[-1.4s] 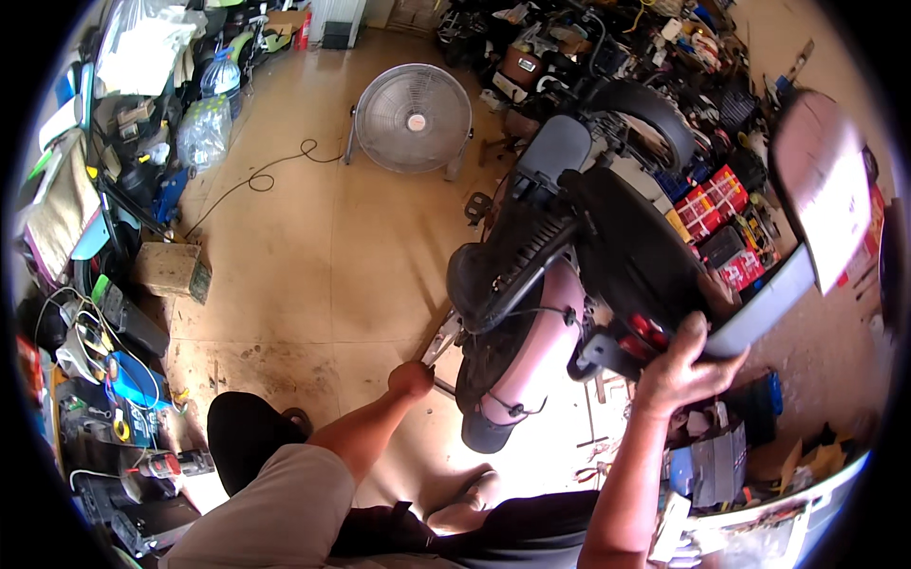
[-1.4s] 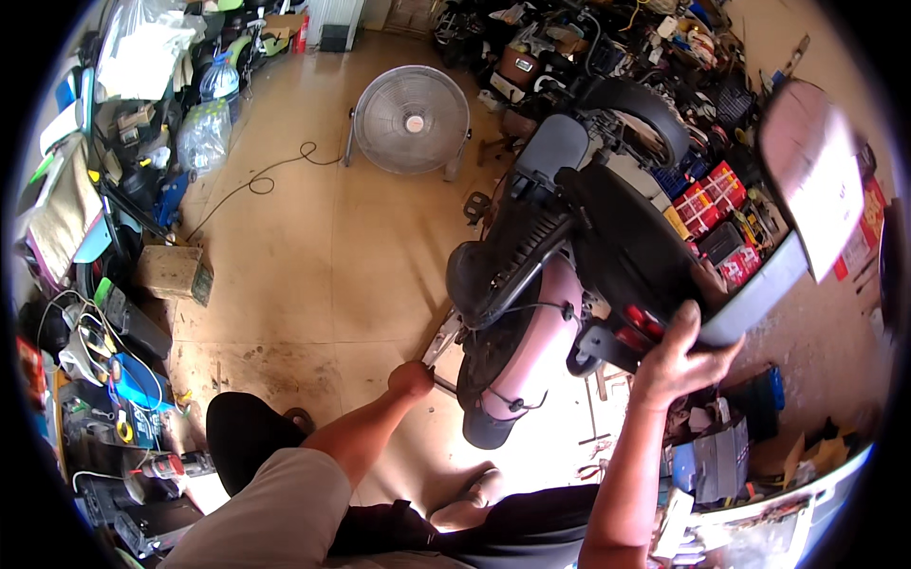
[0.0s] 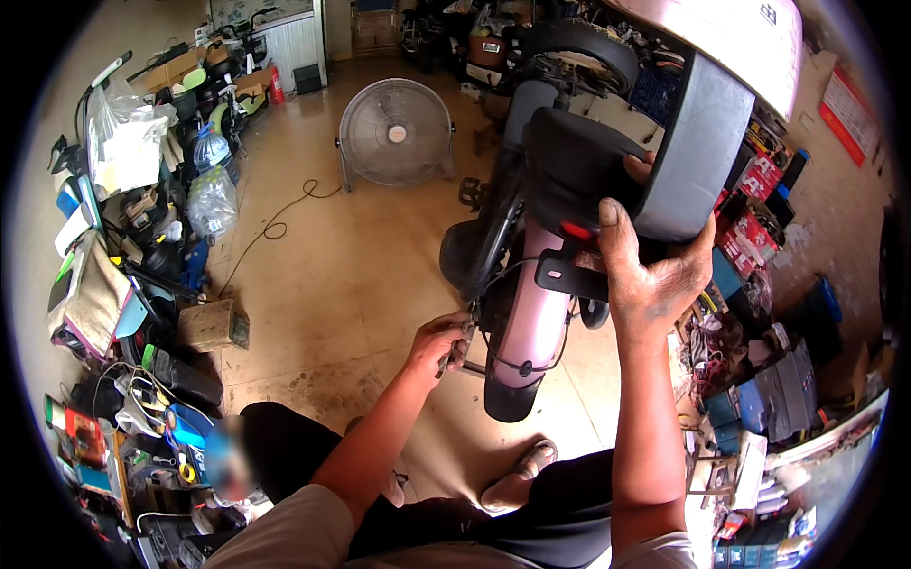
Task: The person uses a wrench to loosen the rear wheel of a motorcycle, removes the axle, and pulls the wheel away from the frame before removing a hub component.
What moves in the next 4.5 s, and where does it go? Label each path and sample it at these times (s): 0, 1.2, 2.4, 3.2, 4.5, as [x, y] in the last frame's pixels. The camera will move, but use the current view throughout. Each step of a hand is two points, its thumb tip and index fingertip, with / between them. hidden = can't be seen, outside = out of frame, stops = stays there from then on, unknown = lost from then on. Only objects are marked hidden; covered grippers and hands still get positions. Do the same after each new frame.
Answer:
metal combination wrench: [444, 360] [434, 357] hidden [413, 325] hidden
left hand: [465, 333]/[470, 325] [440, 340]/[433, 348] [464, 330]/[468, 320] [438, 292]/[443, 301] [464, 317]/[467, 307]
right hand: [605, 202]/[661, 170] [618, 206]/[659, 170] [630, 205]/[672, 167] [620, 204]/[661, 170] [621, 209]/[667, 174]

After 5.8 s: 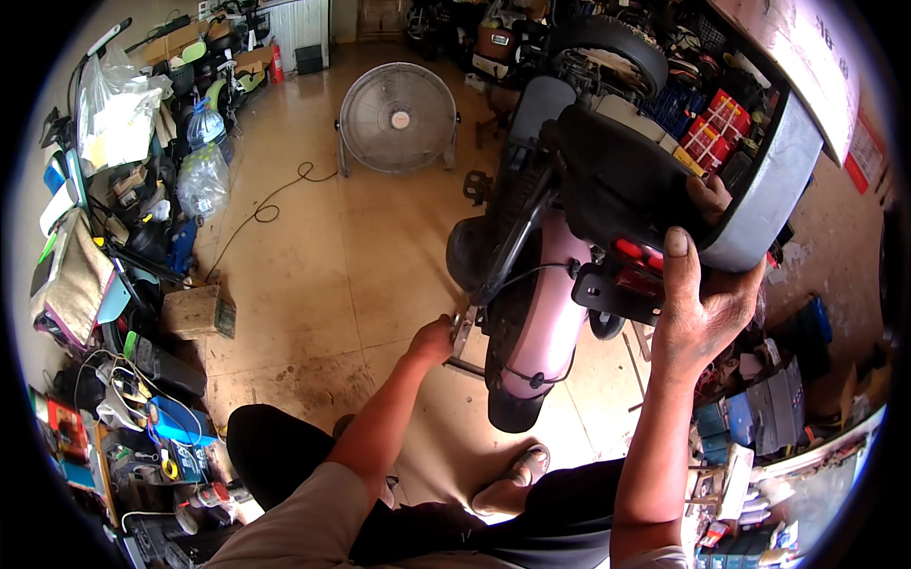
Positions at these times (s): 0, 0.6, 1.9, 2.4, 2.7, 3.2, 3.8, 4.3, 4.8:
metal combination wrench: [454, 330] hidden hidden hidden [441, 364] [458, 324] hidden hidden [432, 335]
left hand: [450, 335]/[447, 326] [462, 316]/[463, 309] [460, 312]/[461, 303] [465, 311]/[468, 303] [469, 338]/[469, 340] [454, 327]/[452, 321] [461, 310]/[465, 299] [465, 331]/[466, 329] [444, 321]/[442, 319]
right hand: [679, 228]/[716, 193] [680, 226]/[733, 199] [681, 229]/[738, 197] [683, 232]/[733, 203] [687, 231]/[732, 199] [680, 227]/[732, 202] [689, 233]/[735, 199] [685, 231]/[735, 200] [685, 224]/[724, 183]

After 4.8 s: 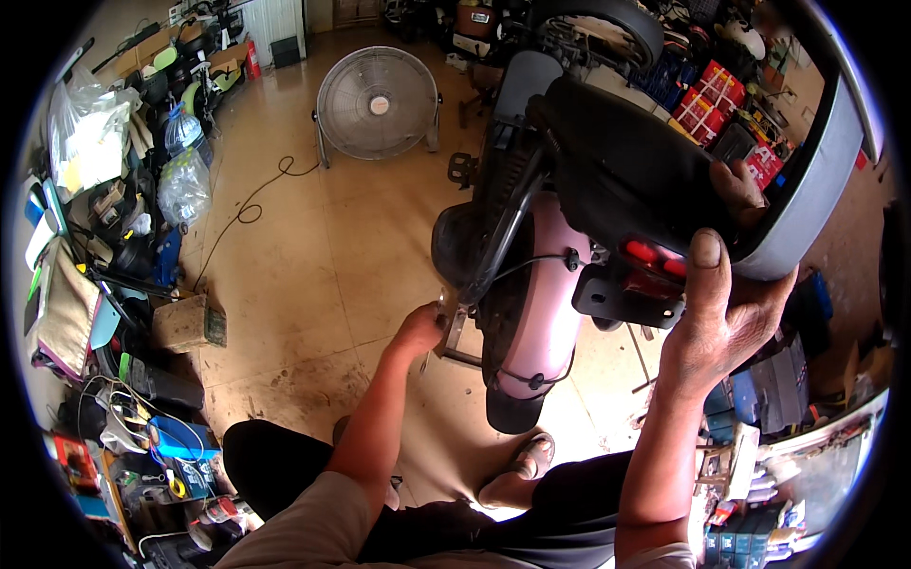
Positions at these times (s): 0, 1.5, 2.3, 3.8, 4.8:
metal combination wrench: [433, 333] [431, 347] hidden [437, 341] [395, 410]
left hand: [444, 318]/[443, 315] [453, 327]/[451, 332] [458, 309]/[458, 299] [455, 303]/[465, 307] [394, 390]/[395, 395]
right hand: [710, 230]/[750, 181] [713, 239]/[751, 195] [719, 250]/[758, 195] [683, 242]/[747, 196] [537, 389]/[526, 390]

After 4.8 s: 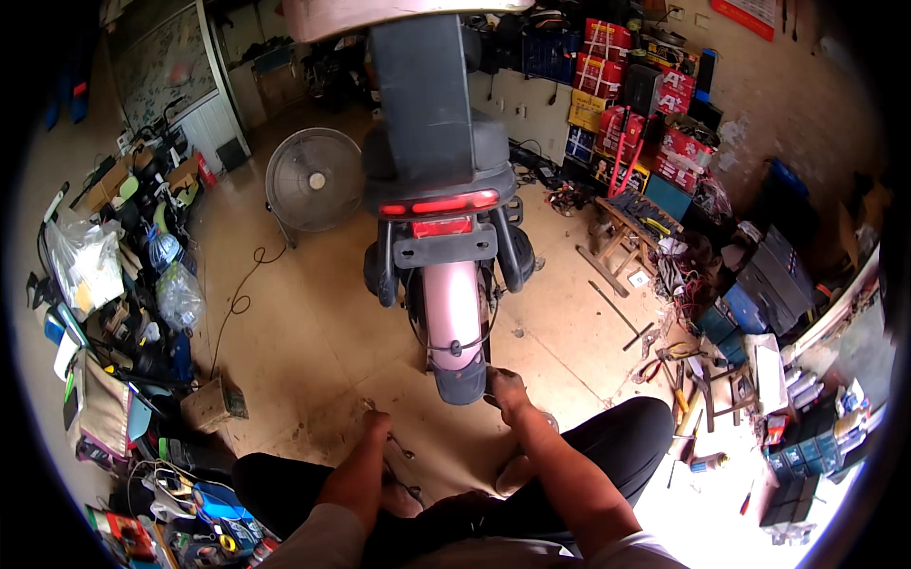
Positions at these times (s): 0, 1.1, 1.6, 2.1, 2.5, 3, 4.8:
metal combination wrench: [389, 431] [314, 383] stops
black motorcycle rear wheel: hidden hidden [448, 320] [443, 324] [456, 338] hidden [420, 323]
left hand: [385, 416]/[388, 420] [396, 320]/[417, 313] [388, 316]/[405, 305] [394, 323]/[410, 313] [401, 323]/[416, 313] [402, 324]/[416, 316] [395, 332]/[401, 333]
right hand: [486, 366]/[481, 371] [452, 347]/[436, 341] [433, 344]/[420, 341] [430, 352]/[418, 348] [441, 353]/[430, 349] [520, 330]/[513, 328] [429, 360]/[442, 335]

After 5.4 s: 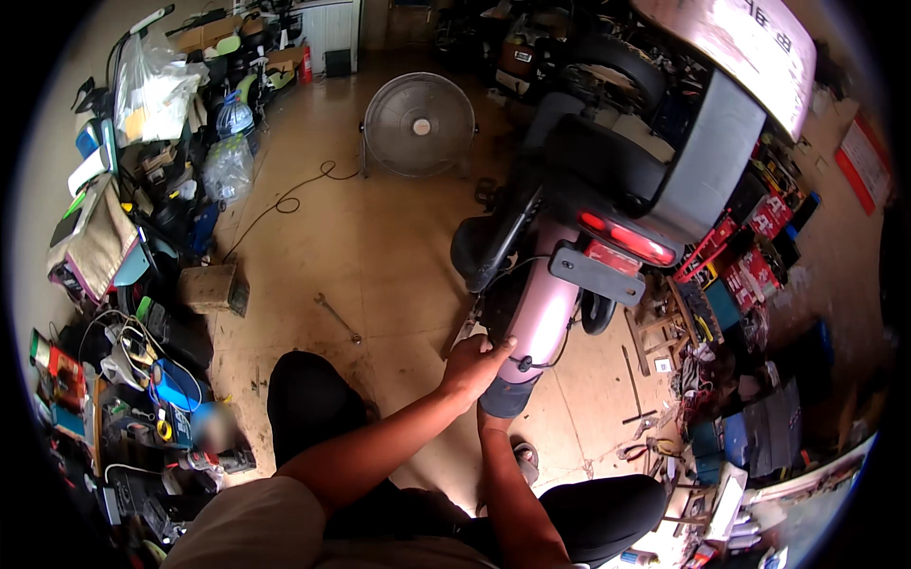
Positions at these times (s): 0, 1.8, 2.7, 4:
black motorcycle rear wheel: [498, 313] [497, 366] [479, 327] [491, 311]
left hand: [507, 343]/[496, 356] [724, 186]/[705, 162] [609, 91]/[611, 64] [411, 301]/[417, 299]
right hand: [488, 362]/[514, 350] [478, 392]/[502, 381] [494, 357]/[475, 340] [717, 278]/[718, 235]

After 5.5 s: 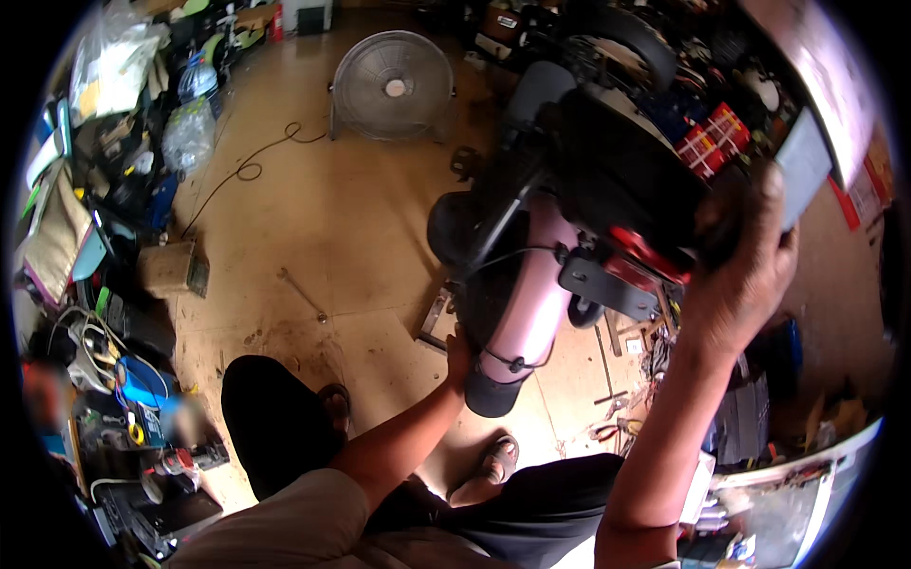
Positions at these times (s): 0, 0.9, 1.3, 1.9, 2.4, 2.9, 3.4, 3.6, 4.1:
black motorcycle rear wheel: [481, 310] [502, 322] [517, 328] [557, 341] [544, 338] [520, 335] [537, 339] [496, 329] [514, 337]
left hand: [455, 326]/[467, 325] [444, 317]/[452, 338] [466, 311]/[479, 306] [471, 311]/[485, 304] [455, 308]/[470, 304] [436, 302]/[447, 300] [453, 300]/[464, 297] [472, 303]/[483, 303] [399, 298]/[410, 302]
right hand: [768, 161]/[732, 188] [478, 346]/[459, 339] [478, 340]/[458, 339] [508, 344]/[484, 347] [526, 344]/[501, 347] [528, 349]/[507, 352] [530, 363]/[508, 361] [486, 350]/[464, 330] [462, 342]/[452, 321]

